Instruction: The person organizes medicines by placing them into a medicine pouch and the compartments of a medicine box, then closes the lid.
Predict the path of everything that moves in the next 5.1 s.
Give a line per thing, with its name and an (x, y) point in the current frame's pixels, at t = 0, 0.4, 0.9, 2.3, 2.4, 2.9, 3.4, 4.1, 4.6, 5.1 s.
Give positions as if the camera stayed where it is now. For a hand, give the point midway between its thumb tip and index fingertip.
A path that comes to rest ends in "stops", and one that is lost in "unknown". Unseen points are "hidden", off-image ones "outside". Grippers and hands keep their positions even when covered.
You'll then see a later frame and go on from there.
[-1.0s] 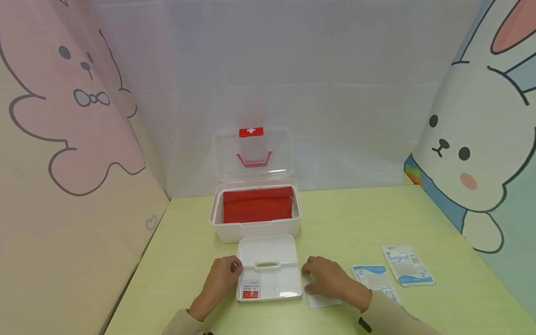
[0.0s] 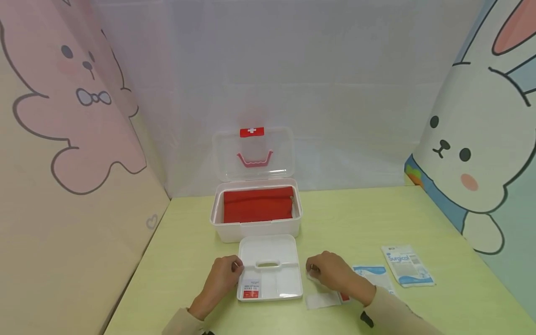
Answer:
white wrapped adhesive bandage: (316, 281) (320, 260) (319, 255) (271, 278) stops
right hand: (309, 272) (315, 256) (314, 240) (272, 265) (272, 266) (271, 271) (271, 270) (281, 260) (305, 261) (313, 287)

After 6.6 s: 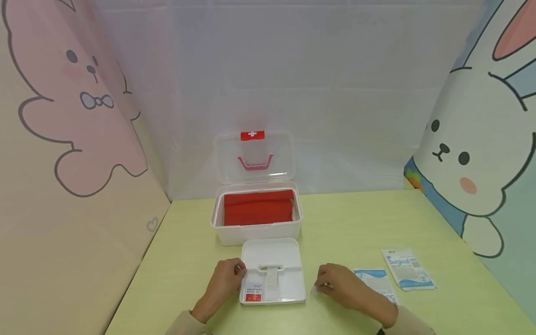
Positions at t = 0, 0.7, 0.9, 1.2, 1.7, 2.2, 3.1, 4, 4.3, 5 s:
white wrapped adhesive bandage: (317, 291) (322, 270) (315, 262) (299, 258) (277, 266) (270, 277) (269, 283) (268, 282) (279, 283) (279, 283)
right hand: (315, 289) (318, 255) (313, 251) (301, 246) (282, 254) (275, 265) (272, 270) (274, 264) (284, 260) (321, 263)

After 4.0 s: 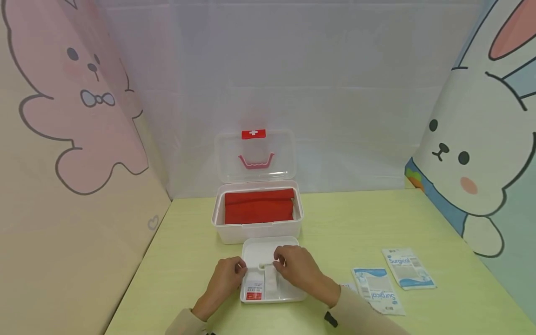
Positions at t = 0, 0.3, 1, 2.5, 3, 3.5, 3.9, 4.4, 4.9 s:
white compartment tray: (273, 270) (273, 270) (273, 270) (278, 270) (280, 271) (282, 272) (285, 272) stops
white wrapped adhesive bandage: (271, 280) (285, 281) stops
red and white alcohol wipe packet: (349, 288) (349, 288) (349, 288) (347, 292) (345, 283) (334, 264) (315, 266) (307, 281) (304, 292)
left hand: (244, 270) (245, 270) (246, 271) (251, 270) (252, 271) (255, 271) stops
right hand: (275, 263) (285, 258) (322, 262) (347, 293) (344, 277) (334, 260) (316, 261) (307, 274) (304, 284)

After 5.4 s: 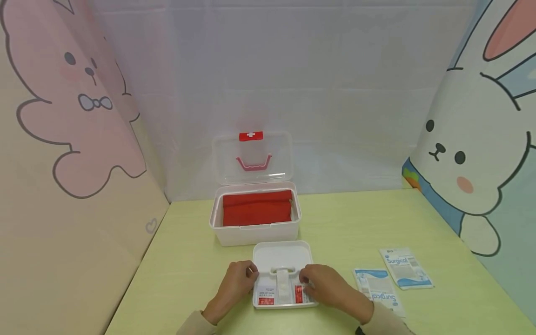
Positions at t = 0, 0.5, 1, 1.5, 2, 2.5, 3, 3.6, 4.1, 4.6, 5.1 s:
blue and white surgical dressing packet: (379, 290) (379, 290) (379, 290) (379, 290) (370, 287) (371, 285) (371, 280) (367, 256) (347, 241) (312, 236) (287, 246)
right hand: (301, 288) (308, 278) (334, 265) (358, 282) (359, 288) (360, 289) (364, 285) (370, 256) (353, 242) (317, 239) (291, 249)

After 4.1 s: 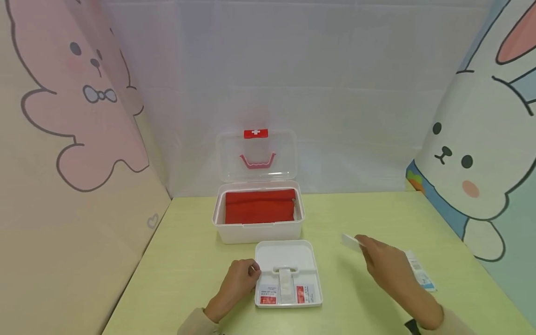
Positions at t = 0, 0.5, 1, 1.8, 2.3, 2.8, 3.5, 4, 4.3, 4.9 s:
blue and white surgical dressing packet: (354, 244) (318, 238) (292, 247) (289, 251) stops
blue and white surgical dressing packet: (420, 273) (420, 273) (420, 273) (420, 273) (420, 273) (420, 273) (420, 273) (420, 273) (420, 273) (403, 265)
right hand: (358, 244) (321, 239) (294, 248) (283, 257) (283, 261) (283, 259) (317, 247) (359, 245) (380, 252) (391, 267)

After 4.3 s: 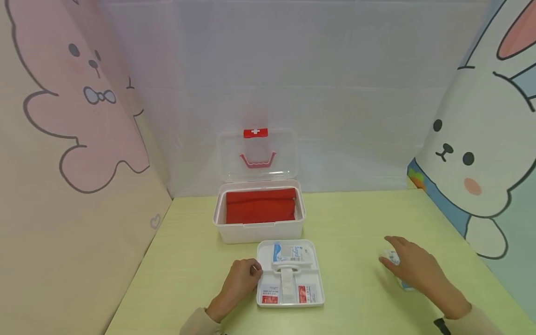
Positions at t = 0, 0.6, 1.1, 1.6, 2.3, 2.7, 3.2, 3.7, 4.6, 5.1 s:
blue and white surgical dressing packet: (400, 265) (404, 265) (404, 264) (403, 260) (396, 235) (388, 218) (357, 213) (311, 228) (289, 257) (290, 253)
right hand: (382, 251) (392, 266) (392, 270) (400, 269) (402, 242) (394, 224) (365, 220) (319, 231) (292, 257) (290, 261)

